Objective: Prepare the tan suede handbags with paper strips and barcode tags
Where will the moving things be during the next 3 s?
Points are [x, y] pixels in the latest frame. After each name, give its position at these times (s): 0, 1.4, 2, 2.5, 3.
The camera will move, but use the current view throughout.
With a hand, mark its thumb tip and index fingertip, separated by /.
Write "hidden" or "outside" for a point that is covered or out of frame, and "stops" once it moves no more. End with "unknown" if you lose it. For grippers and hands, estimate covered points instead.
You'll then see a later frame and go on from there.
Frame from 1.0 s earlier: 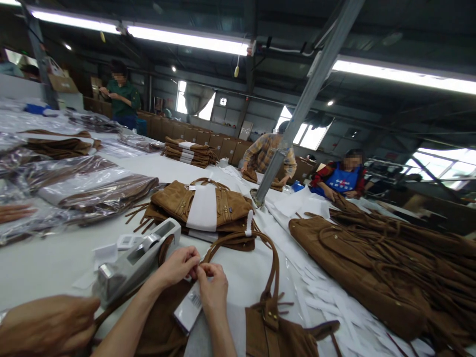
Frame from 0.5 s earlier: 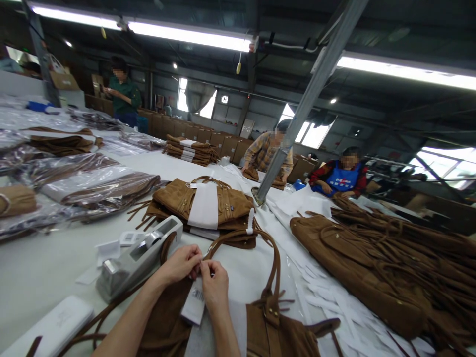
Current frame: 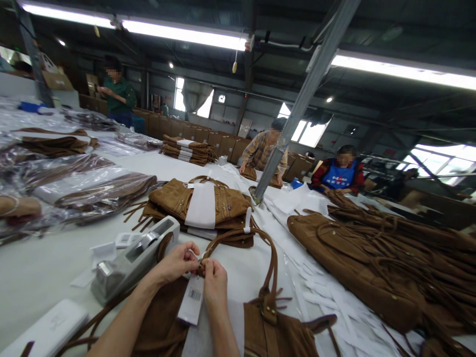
white barcode tag with string: [192, 299] [182, 297] [196, 268] [193, 273] [161, 240]
left hand: [199, 265]/[196, 254] [182, 254]/[184, 250] [187, 249]/[193, 248] [196, 258]/[199, 259] [151, 233]/[151, 237]
right hand: [207, 258]/[199, 264] [192, 302]/[183, 289] [202, 264]/[198, 262] [200, 266]/[193, 253] [223, 266]/[220, 253]

